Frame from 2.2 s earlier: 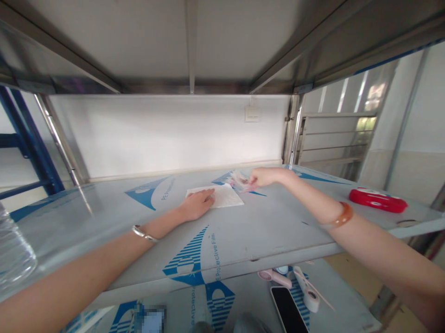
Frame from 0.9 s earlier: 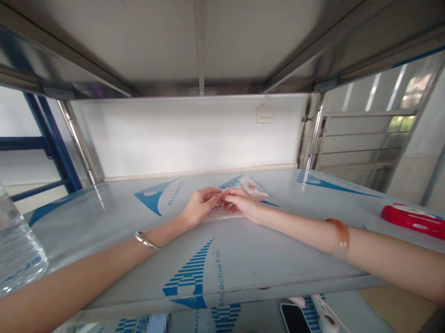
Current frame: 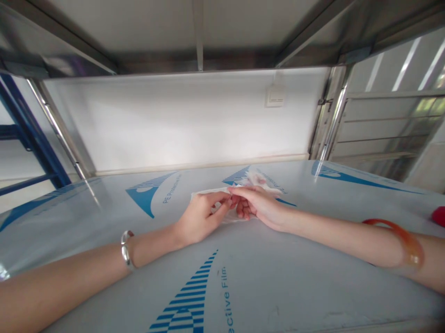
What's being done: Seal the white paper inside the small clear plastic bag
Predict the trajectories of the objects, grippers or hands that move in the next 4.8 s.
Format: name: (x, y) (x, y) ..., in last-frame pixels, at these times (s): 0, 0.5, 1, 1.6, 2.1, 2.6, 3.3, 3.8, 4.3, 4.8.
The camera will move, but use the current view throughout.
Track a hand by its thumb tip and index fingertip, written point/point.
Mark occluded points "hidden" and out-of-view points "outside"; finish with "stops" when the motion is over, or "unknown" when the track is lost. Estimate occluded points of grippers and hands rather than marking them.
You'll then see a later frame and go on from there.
small clear plastic zip bag: (232, 205) (231, 210) (230, 206) (228, 199) (225, 203) (224, 192) (232, 196) (236, 187) (238, 182) (230, 182)
left hand: (232, 202)/(236, 210) (228, 201)/(238, 205) (228, 196)/(236, 200) (226, 200)/(226, 210) (219, 196)/(228, 196) (222, 195)/(227, 178) (233, 211)/(226, 191) (236, 212)/(234, 197) (233, 206)/(235, 197) (223, 188)/(228, 192)
right hand: (227, 190)/(231, 202) (227, 195)/(228, 204) (226, 192)/(231, 200) (226, 196)/(233, 205) (226, 197)/(233, 206) (230, 173)/(226, 189) (234, 175)/(235, 176) (225, 195)/(232, 163) (227, 188)/(239, 159) (239, 170)/(237, 174)

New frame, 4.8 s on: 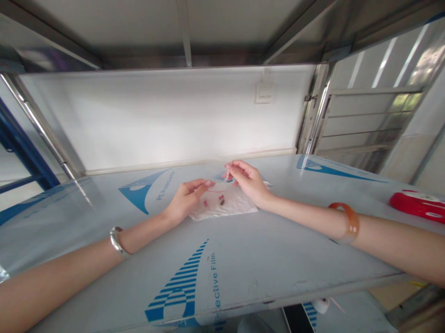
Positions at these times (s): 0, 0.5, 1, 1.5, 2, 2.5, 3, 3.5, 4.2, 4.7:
small clear plastic zip bag: (220, 178) (213, 186) (218, 177) (208, 165) (215, 160) (214, 163) (209, 165) stops
left hand: (213, 183)/(218, 186) (206, 176)/(212, 176) (212, 182)/(212, 187) (206, 174)/(207, 180) (207, 179)/(207, 182) (206, 179)/(207, 182) (208, 180)/(207, 188) (212, 183)/(212, 187) stops
right hand: (227, 166)/(226, 169) (220, 176)/(219, 177) (228, 163)/(223, 165) (219, 180)/(220, 184) (225, 172)/(224, 175) (221, 177)/(222, 180) (219, 181)/(220, 184) (219, 182)/(219, 187) (222, 179)/(225, 181) (220, 182)/(219, 186)

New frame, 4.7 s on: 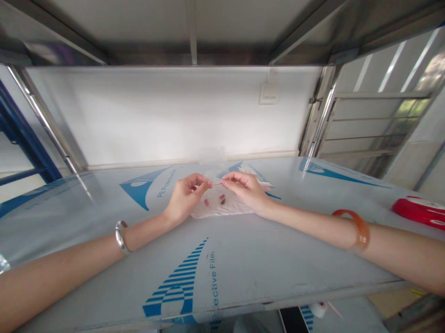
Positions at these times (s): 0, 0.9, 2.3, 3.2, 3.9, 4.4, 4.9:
small clear plastic zip bag: (213, 166) (215, 165) (170, 166) (139, 207) stops
left hand: (212, 182)/(212, 186) (212, 180)/(213, 188) (163, 180)/(157, 194) (127, 235)/(111, 236) outside (209, 320)/(210, 322) unknown
right hand: (222, 181)/(220, 186) (218, 183)/(217, 187) (222, 181)/(220, 184) outside outside/(258, 332) (237, 311)/(231, 316) (242, 331)/outside

